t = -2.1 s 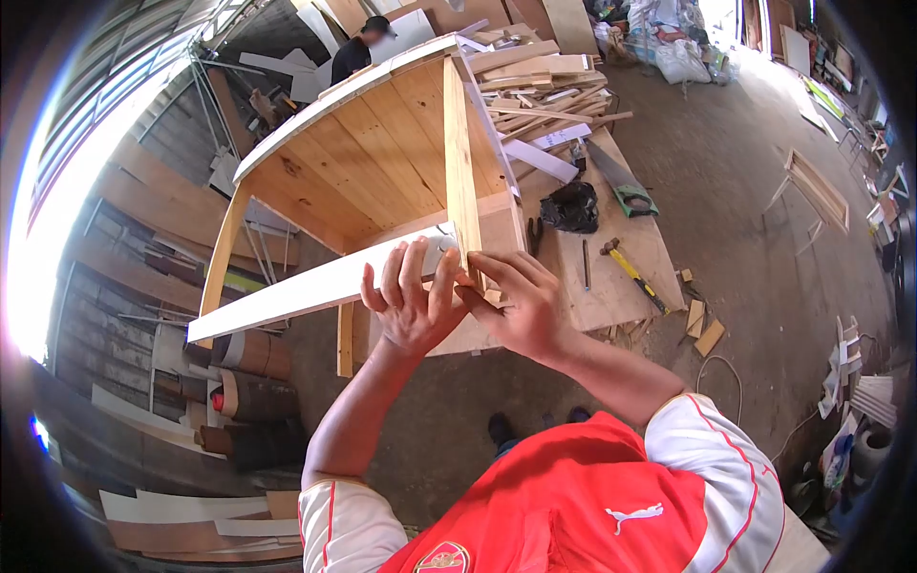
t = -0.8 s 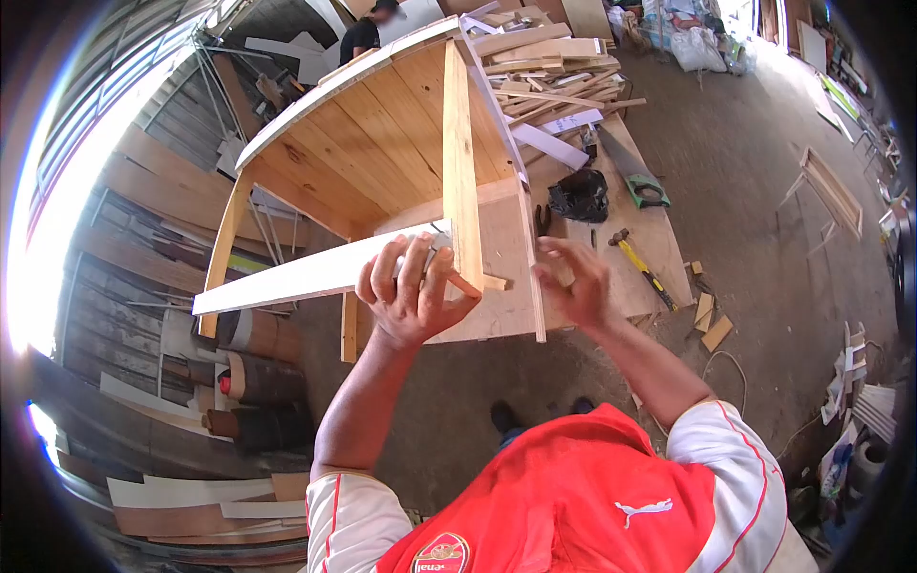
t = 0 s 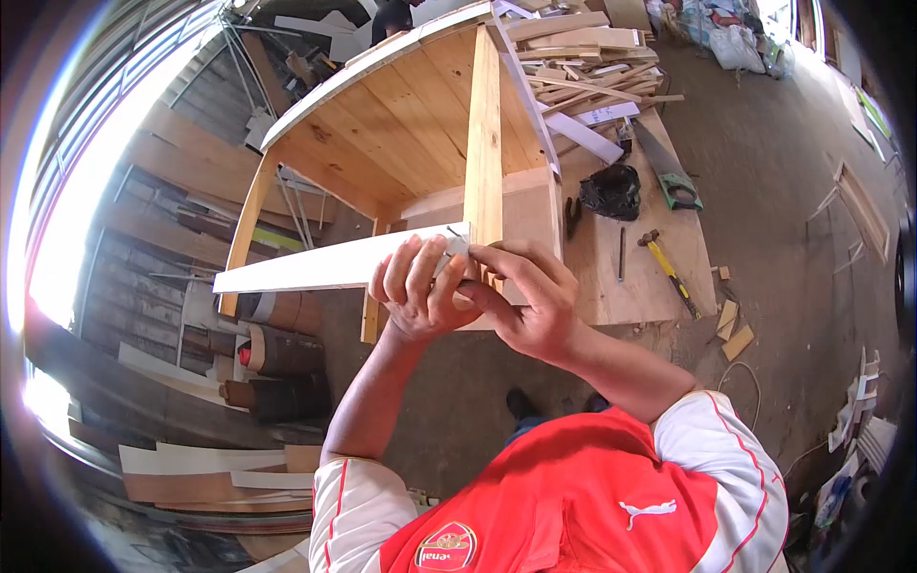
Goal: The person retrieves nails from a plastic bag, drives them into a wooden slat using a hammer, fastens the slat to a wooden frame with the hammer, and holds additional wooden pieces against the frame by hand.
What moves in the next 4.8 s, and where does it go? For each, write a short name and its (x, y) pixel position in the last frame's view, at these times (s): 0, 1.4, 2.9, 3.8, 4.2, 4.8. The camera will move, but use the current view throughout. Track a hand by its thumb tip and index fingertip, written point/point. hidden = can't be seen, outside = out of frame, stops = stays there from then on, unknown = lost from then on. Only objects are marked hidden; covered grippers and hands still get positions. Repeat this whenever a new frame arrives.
yellow-handled hammer: (668, 269) (668, 269) (669, 268) (669, 232) (621, 163) (511, 157)
white curved slat with nails: (341, 264) (338, 256) (352, 257) (326, 265) (303, 272) (303, 266)
left hand: (479, 274)/(459, 259) (504, 279)/(462, 249) (496, 276)/(454, 252) (478, 275)/(469, 257) (475, 275)/(468, 255) (481, 270)/(467, 242)
right hand: (465, 289)/(477, 252) (465, 276)/(472, 211) (652, 269)/(666, 260) (679, 276)/(684, 270) (682, 223)/(679, 209) (613, 167)/(599, 140)

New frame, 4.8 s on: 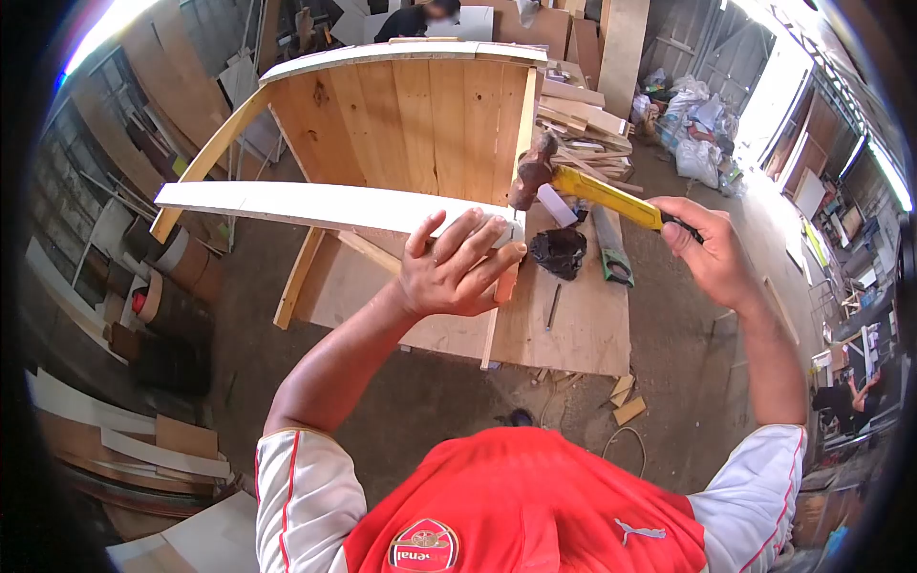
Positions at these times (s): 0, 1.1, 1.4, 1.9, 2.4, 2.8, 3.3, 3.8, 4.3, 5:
yellow-handled hammer: (602, 193) (618, 186) (601, 199) (605, 180) (598, 198) (624, 158) (611, 181) (596, 276) (583, 310) (582, 315)
white curved slat with nails: (337, 206) (347, 207) (343, 210) (343, 210) (344, 210) (346, 206) (349, 207) (368, 216) stops
left hand: (506, 276)/(514, 246) (497, 268)/(517, 250) (510, 286)/(511, 257) (508, 283)/(513, 257) (509, 284)/(508, 258) (511, 282)/(507, 255) (496, 275)/(508, 254) (506, 289)/(502, 255) (486, 300)/(445, 268) (464, 301)/(452, 294)
right hand: (662, 228)/(651, 208) (672, 220)/(659, 196) (660, 226)/(645, 199) (666, 213)/(652, 179) (669, 216)/(654, 177) (672, 212)/(660, 171) (665, 216)/(655, 177) (602, 300)/(613, 306) (584, 323)/(592, 324) (500, 311)/(503, 293)

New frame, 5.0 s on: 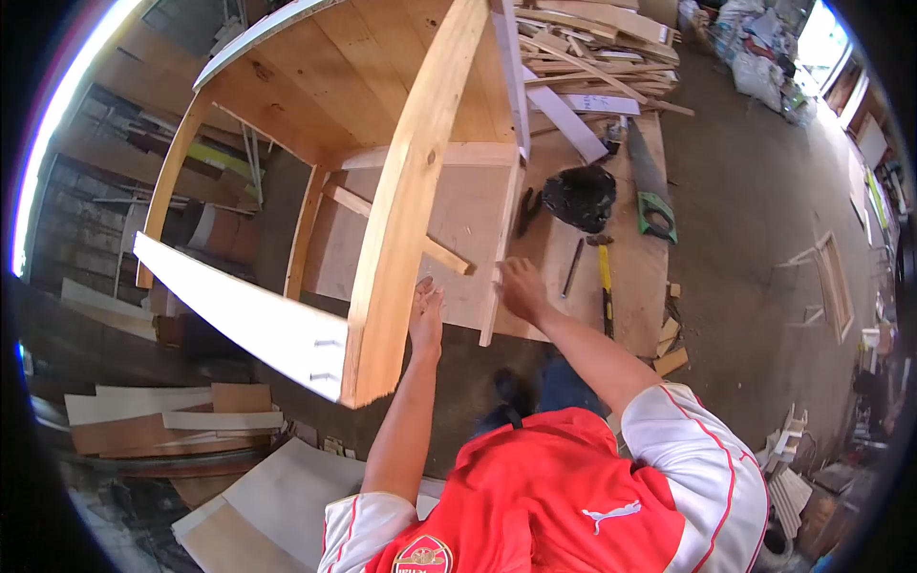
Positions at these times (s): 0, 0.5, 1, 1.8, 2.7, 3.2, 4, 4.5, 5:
bare curved pine slat: (408, 235) (396, 225) (423, 298) (377, 349) (479, 308) (634, 163) (543, 181) stops
pale pink-faced slat: (563, 117) (563, 117) (563, 117) (563, 117) (563, 117) (563, 117) (563, 117) (567, 71) (627, 177)
left hand: (439, 290)/(429, 277) (437, 324)/(428, 320) (357, 279)/(379, 264) (270, 417)/(314, 387) (374, 408)/(362, 353) (488, 306)/(483, 297) (540, 239)/(534, 242) (541, 244)/(536, 248) (523, 266)/(523, 269)
right hand: (497, 285)/(500, 264) (449, 266)/(450, 258) (523, 343)/(509, 327) (514, 313)/(522, 303) (479, 346)/(484, 328) (610, 170)/(636, 156) (565, 132)/(576, 109) (589, 106)/(584, 84) (664, 254)/(665, 213)

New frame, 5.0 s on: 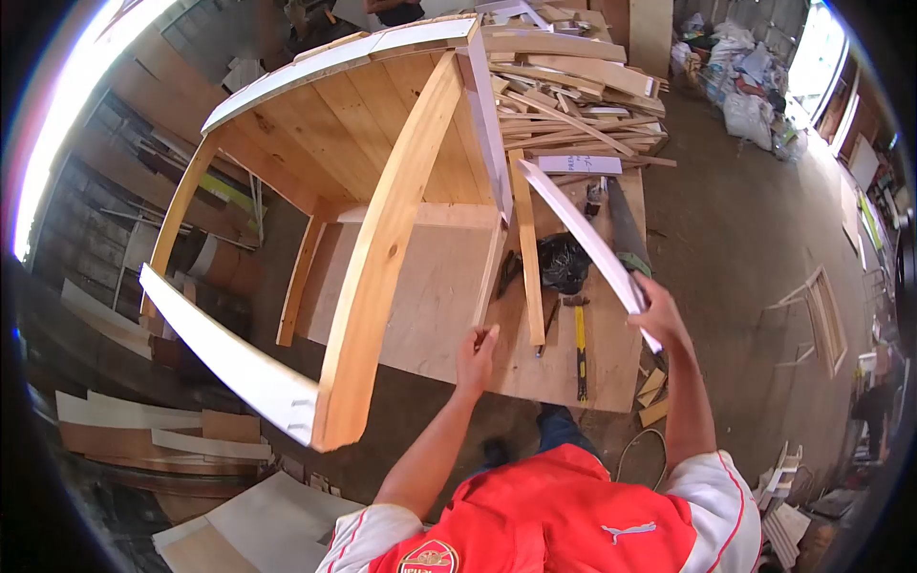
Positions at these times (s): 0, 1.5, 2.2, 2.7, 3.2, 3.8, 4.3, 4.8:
pale pink-faced slat: (593, 246) (443, 353) (447, 324) (492, 286) (514, 270) (528, 268) (513, 275) (506, 291)
left hand: (493, 330)/(494, 332) (427, 391)/(377, 366) (425, 330)/(413, 319) (496, 263)/(500, 268) (520, 229)/(523, 238) (539, 197)/(530, 211) (521, 236)/(516, 260) (511, 245)/(514, 271)
right hand: (629, 319)/(633, 278) (475, 374)/(468, 368) (487, 361)/(490, 353) (503, 334)/(501, 319) (558, 233)/(554, 226) (549, 213)/(544, 221) (538, 209)/(538, 212) (539, 213)/(535, 214)

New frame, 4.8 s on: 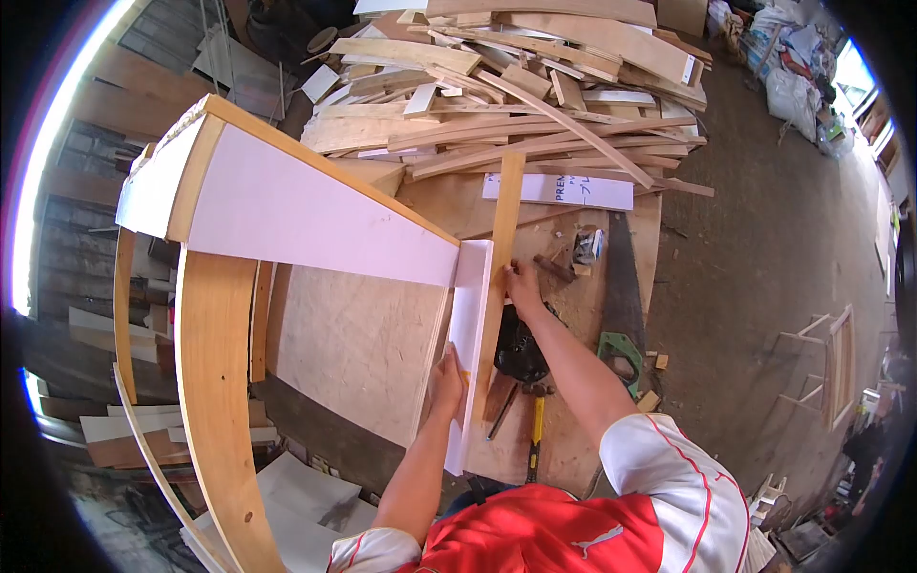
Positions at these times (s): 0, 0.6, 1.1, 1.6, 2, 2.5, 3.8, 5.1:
bare curved pine slat: (496, 289) (529, 282) (476, 339) (352, 485) (363, 507) (357, 518) (338, 493) (337, 493)
pale pink-faced slat: (466, 351) (466, 333) (519, 287) stops
left hand: (448, 345)/(459, 362) (464, 338)/(452, 345) (445, 354)/(443, 346) outside/(247, 547) outside/(229, 571) outside/(211, 569) outside/(147, 554) outside/(158, 558)
right hand: (506, 266)/(503, 263) (530, 249)/(527, 253) (475, 382)/(457, 362) (367, 531)/(349, 491) (380, 551)/(361, 506) (373, 548)/(352, 518) (352, 520)/(334, 495) (348, 512)/(324, 491)

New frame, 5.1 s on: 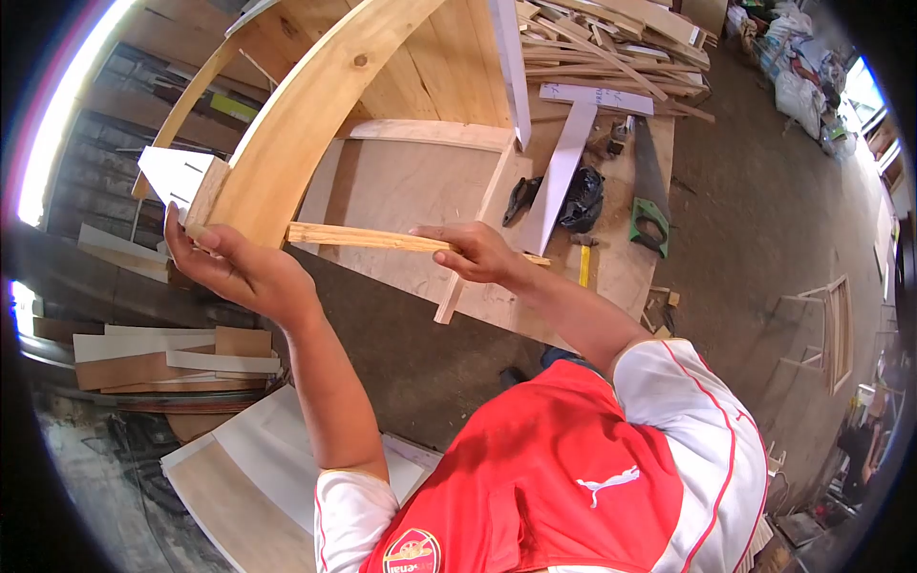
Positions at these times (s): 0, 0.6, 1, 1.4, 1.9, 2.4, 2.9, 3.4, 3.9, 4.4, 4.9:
bare curved pine slat: (423, 244) (425, 252) (423, 253) (424, 257) (419, 267) (466, 264) (554, 235) (582, 240) stops
pale pink-faced slat: (562, 172) (562, 172) (562, 172) (562, 172) (562, 172) (562, 172) (562, 172) (562, 172) (557, 177) (551, 145) (526, 123)
left hand: (202, 231)/(171, 207) (199, 247)/(171, 220) (195, 248)/(170, 221) (194, 267)/(172, 237) (194, 300)/(172, 274) (202, 309)/(176, 283) (233, 356)/(202, 327) (249, 375)/(220, 352) (252, 381)/(220, 365) (248, 388)/(217, 371) (232, 411)/(218, 386)
right hand: (434, 258)/(414, 230) (430, 264)/(411, 236) (429, 264)/(411, 238) (426, 276)/(424, 233) (435, 282)/(434, 261) (474, 270)/(469, 253) (554, 240)/(539, 231) (544, 215)/(559, 196) (531, 199)/(565, 202) (552, 157)/(563, 154) (551, 122)/(551, 115)

